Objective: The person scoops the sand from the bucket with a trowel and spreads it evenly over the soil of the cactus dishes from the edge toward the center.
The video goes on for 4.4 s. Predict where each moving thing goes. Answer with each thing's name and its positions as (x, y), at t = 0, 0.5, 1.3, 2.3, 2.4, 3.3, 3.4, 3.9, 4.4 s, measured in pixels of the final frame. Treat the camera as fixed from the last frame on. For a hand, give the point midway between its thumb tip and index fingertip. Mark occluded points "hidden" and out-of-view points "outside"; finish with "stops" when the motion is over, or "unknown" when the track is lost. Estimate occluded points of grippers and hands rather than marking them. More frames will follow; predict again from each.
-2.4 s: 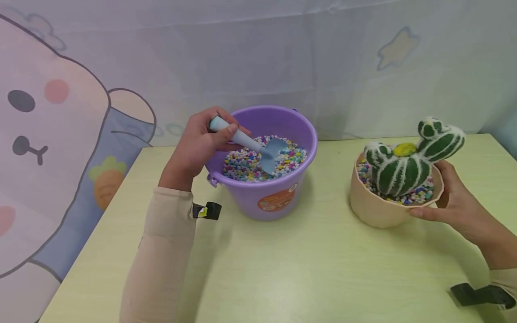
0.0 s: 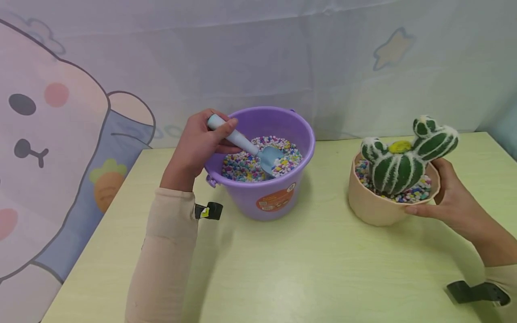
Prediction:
left hand: (234, 126) (235, 133) (233, 133) (235, 136) (234, 138) (235, 135) (235, 134) (236, 130) (235, 127)

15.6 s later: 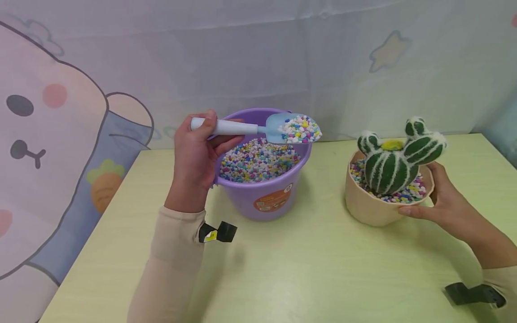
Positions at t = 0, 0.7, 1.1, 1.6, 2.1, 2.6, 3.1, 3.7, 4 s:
light blue plastic trowel: (258, 129) (297, 136) (307, 142) (314, 146) (322, 149) (327, 150) (332, 149) (329, 148) (327, 146)
left hand: (216, 118) (255, 118) (267, 121) (280, 123) (294, 126) (306, 130) (320, 138) (316, 137) (314, 136)

